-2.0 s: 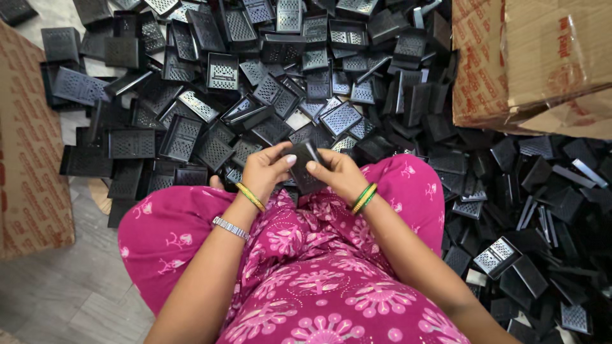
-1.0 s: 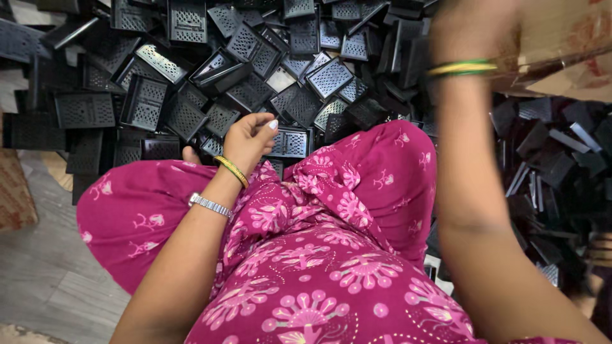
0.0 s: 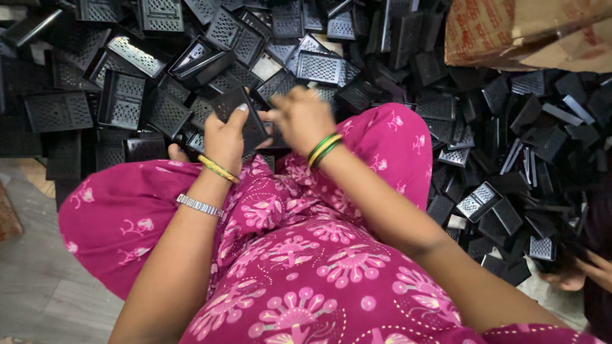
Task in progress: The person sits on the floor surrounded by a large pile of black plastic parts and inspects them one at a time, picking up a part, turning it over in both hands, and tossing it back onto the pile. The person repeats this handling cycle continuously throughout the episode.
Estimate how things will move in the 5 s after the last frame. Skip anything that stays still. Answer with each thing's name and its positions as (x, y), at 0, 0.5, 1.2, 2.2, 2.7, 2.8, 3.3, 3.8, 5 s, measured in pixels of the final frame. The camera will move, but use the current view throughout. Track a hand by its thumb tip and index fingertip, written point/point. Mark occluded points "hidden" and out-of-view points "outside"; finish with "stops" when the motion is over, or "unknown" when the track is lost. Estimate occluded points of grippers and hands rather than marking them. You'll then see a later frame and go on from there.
black perforated plastic tray: (239, 117) (243, 115) (259, 99) (275, 111) (304, 93) hidden hidden hidden hidden
black plastic cover: hidden (352, 56) (276, 94) (284, 101) (307, 86) outside hidden hidden hidden
black perforated plastic tray: hidden hidden hidden hidden hidden hidden hidden (245, 43) (255, 92)
left hand: (238, 102)/(245, 95) (211, 91)/(235, 82) (252, 95)/(246, 74) (271, 108)/(264, 82) (284, 115)/(279, 100) (274, 105)/(267, 92) (247, 97)/(215, 86) (239, 97)/(217, 86) (254, 95)/(244, 71)
right hand: (275, 124)/(277, 104) (345, 91)/(336, 82) (294, 106)/(286, 90) (285, 123)/(279, 93) (322, 84)/(321, 63) outside (271, 48)/(249, 20) (253, 33)/(260, 10) (282, 95)/(275, 78)

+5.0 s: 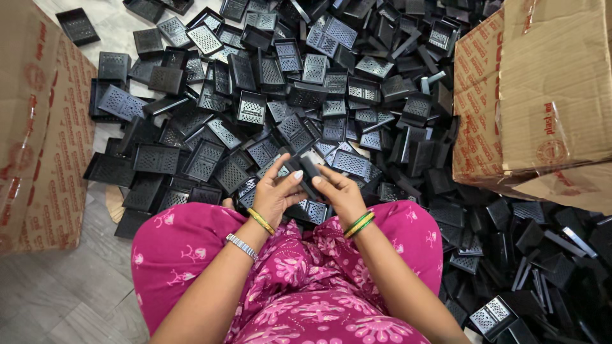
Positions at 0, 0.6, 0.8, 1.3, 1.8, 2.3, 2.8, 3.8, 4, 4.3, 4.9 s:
black perforated plastic tray: (297, 175) (298, 173) (316, 195) hidden hidden hidden hidden hidden hidden hidden hidden
black plastic cover: (313, 168) (313, 183) (320, 197) hidden hidden hidden hidden hidden hidden hidden hidden
black perforated plastic tray: hidden hidden hidden hidden (290, 161) (295, 184) (313, 171) (311, 192) (300, 193) (316, 217) hidden
black plastic cover: hidden hidden hidden hidden hidden (322, 182) (321, 170) (318, 193) (304, 193) (320, 219) hidden
left hand: (297, 177)/(292, 159) (298, 180)/(299, 167) (305, 185)/(307, 179) (263, 164)/(259, 158) (257, 167)/(249, 161) (281, 176)/(270, 165) (309, 186)/(298, 162) (311, 190)/(309, 173) (307, 185)/(312, 182) (317, 204)/(321, 200) (285, 168)/(291, 171)
right hand: (318, 181)/(314, 168) (316, 190)/(310, 171) (329, 193)/(322, 180) (571, 157)/(570, 152) (290, 176)/(302, 155) (334, 197)/(324, 166) (318, 195)/(319, 169) (318, 203)/(315, 182) (309, 203)/(311, 184) (327, 196)/(324, 186) (575, 166)/(582, 160)

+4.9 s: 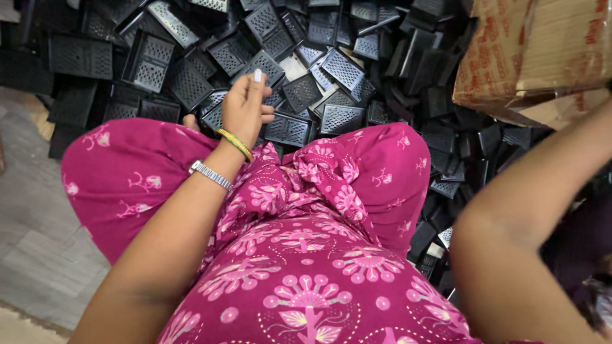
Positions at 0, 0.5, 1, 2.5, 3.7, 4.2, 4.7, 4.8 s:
black perforated plastic tray: (302, 93) (294, 93) (277, 93) (283, 98) (297, 112) (444, 21) hidden hidden
black plastic cover: hidden hidden hidden (295, 97) (303, 108) (445, 19) hidden hidden
left hand: (259, 77)/(267, 81) (260, 90)/(265, 93) (293, 106)/(271, 71) (287, 100)/(279, 70) (285, 102)/(287, 83) (277, 90)/(269, 74) (257, 84)/(252, 74) (255, 85)/(253, 78)
right hand: (584, 87)/(593, 81) (307, 111)/(305, 96) (298, 94)/(290, 99) (296, 118)/(297, 86) (313, 97)/(315, 83) (434, 49)/(462, 38) (448, 35)/(471, 27) (343, 61)/(358, 54)

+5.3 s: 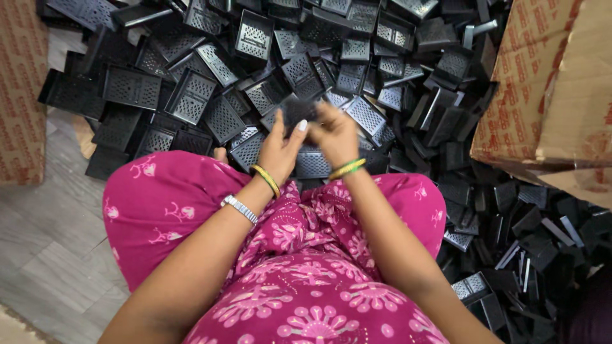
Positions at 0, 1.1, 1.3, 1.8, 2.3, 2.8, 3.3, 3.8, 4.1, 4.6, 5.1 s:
black perforated plastic tray: (298, 115) (282, 124) (302, 127) (311, 133) (347, 130) hidden hidden hidden hidden hidden hidden
black plastic cover: hidden (349, 110) (319, 119) (321, 132) (350, 127) hidden hidden hidden hidden hidden hidden
black perforated plastic tray: hidden hidden hidden hidden hidden (365, 113) (365, 113) (356, 103) (359, 98) (285, 133) (302, 130)
black plastic cover: hidden hidden hidden (337, 115) (337, 115) (337, 115) (324, 115) (330, 121) (330, 121) (327, 117) (316, 131)
left hand: (295, 124)/(278, 109) (279, 111)/(277, 94) (303, 123)/(292, 98) (310, 131)/(310, 111) (315, 147)/(314, 123) (294, 122)/(289, 114) (292, 132)/(291, 126) (297, 135)/(296, 130) (298, 131)/(292, 125) (270, 110)/(279, 100) (294, 116)/(291, 100)
right hand: (310, 125)/(314, 104) (338, 125)/(362, 95) (325, 134)/(321, 117) (314, 155)/(315, 123) (374, 134)/(378, 114) (592, 92)/(596, 84) (321, 126)/(344, 96) (340, 123)/(359, 105) (349, 118)/(353, 99) (328, 126)/(342, 103) (324, 141)/(323, 125)

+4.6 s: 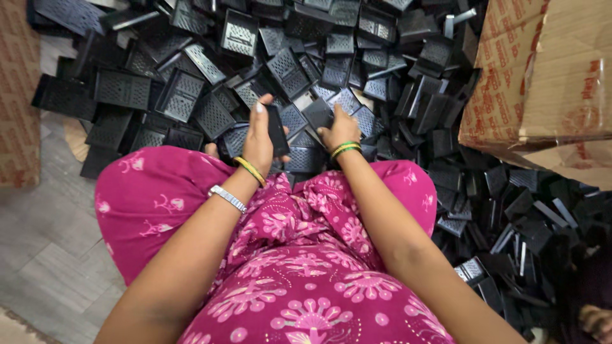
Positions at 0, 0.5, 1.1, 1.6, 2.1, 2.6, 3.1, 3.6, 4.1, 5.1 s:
black perforated plastic tray: (275, 130) (291, 125) (293, 129) (292, 127) (314, 134) hidden hidden hidden hidden hidden
black plastic cover: (318, 115) (306, 127) (301, 126) (300, 124) (318, 132) hidden hidden hidden hidden hidden
black perforated plastic tray: hidden hidden hidden hidden hidden (342, 106) (341, 107) (267, 117) (261, 113) (262, 119)
left hand: (260, 109)/(269, 99) (284, 113)/(280, 98) (297, 123)/(288, 104) (295, 123)/(288, 105) (295, 119)/(301, 113) (269, 101)/(275, 103) (293, 127)/(292, 130) (269, 108)/(260, 106) (271, 118)/(252, 95) (250, 98)/(252, 86)
right hand: (320, 124)/(332, 100) (315, 136)/(313, 121) (307, 137)/(301, 116) (302, 142)/(301, 117) (332, 135)/(327, 121) (561, 93)/(574, 86) (347, 126)/(352, 116) (292, 116)/(290, 104) (291, 132)/(302, 109) (585, 105)/(608, 94)

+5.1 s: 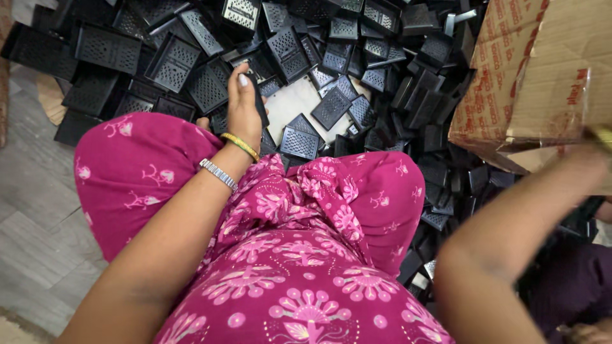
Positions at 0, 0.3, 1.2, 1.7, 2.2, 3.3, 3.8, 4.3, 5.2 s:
black perforated plastic tray: (256, 98) (262, 96) (258, 100) (282, 106) (290, 114) (298, 139) hidden hidden hidden
black plastic cover: hidden hidden (292, 59) (302, 122) (307, 109) (301, 142) hidden hidden hidden
black perforated plastic tray: hidden hidden hidden hidden hidden hidden (301, 127) (301, 127) (268, 134)
left hand: (245, 76)/(247, 63) (263, 84)/(247, 73) (278, 102)/(251, 81) (282, 106)/(269, 87) (288, 112)/(279, 105) (289, 130)/(291, 119) (252, 86)/(248, 80) (257, 100)/(248, 86) (258, 100)/(265, 103)
right hand: (565, 114)/(587, 105) (507, 91)/(520, 83) (289, 76)/(312, 37) (300, 137)/(295, 113) (306, 126)/(307, 102) (306, 134)/(301, 123) unknown

